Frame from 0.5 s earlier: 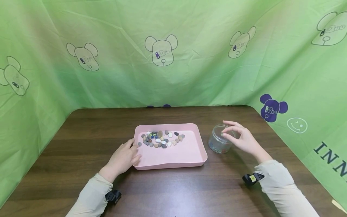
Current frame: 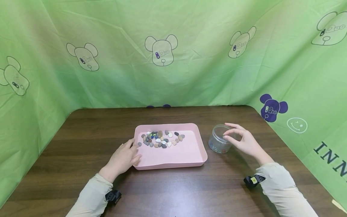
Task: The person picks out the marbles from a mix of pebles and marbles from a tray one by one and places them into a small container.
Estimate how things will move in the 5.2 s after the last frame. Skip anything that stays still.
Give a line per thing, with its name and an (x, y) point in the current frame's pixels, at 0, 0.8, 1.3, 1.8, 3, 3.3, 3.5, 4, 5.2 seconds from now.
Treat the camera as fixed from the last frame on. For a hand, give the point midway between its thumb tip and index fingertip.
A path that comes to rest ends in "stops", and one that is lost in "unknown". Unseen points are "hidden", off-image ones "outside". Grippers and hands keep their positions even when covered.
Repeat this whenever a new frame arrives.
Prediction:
right hand: (233, 137) (231, 134) (214, 127) (194, 124) (170, 129) (167, 131) (165, 133) (161, 137) (158, 141)

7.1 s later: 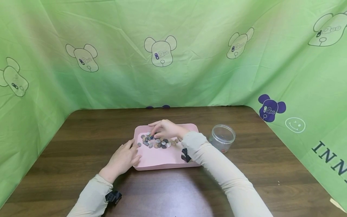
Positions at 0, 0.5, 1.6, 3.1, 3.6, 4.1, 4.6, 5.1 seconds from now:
red glass marble: (152, 136) (157, 132) (164, 130) (180, 130) (187, 129) (195, 129) (203, 131) (210, 132)
right hand: (162, 136) (166, 132) (173, 130) (189, 130) (196, 130) (205, 129) (213, 131) (219, 132)

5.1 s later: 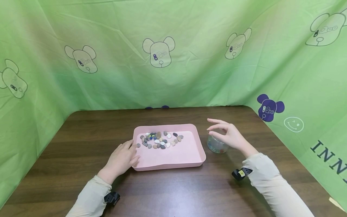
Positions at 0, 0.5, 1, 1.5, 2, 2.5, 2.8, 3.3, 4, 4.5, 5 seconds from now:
red glass marble: (208, 132) (213, 133) (219, 133) hidden hidden hidden hidden hidden hidden hidden hidden
right hand: (218, 132) (223, 133) (229, 134) (233, 136) (234, 138) (230, 134) (221, 130) (199, 127) (179, 126) (169, 129) (165, 132)

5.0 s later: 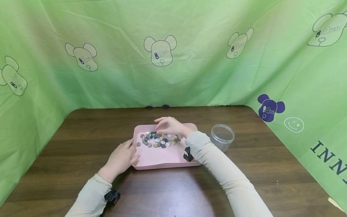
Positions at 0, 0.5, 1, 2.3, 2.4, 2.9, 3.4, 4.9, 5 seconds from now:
blue glass marble: (155, 137) (155, 137) (155, 136) (155, 136) (155, 135) (155, 132) (158, 130) (168, 126) (169, 126)
right hand: (166, 131) (164, 135) (164, 137) (164, 136) (164, 135) (165, 132) (168, 130) (178, 127) (178, 127)

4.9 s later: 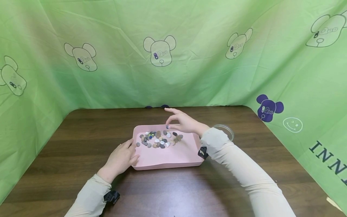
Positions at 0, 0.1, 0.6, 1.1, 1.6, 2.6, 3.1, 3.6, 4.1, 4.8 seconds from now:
blue glass marble: (167, 127) (168, 127) (173, 126) (179, 126) (186, 127) (202, 129) (208, 130) (212, 131) (215, 133) (217, 134)

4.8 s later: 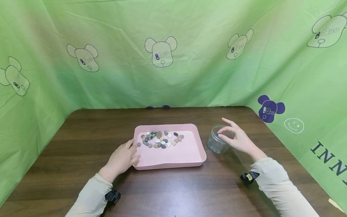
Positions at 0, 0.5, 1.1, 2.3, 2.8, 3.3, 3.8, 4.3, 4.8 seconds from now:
right hand: (228, 135) (228, 137) (224, 130) (185, 123) (175, 124) (168, 126) (164, 131) (163, 134) (163, 136)

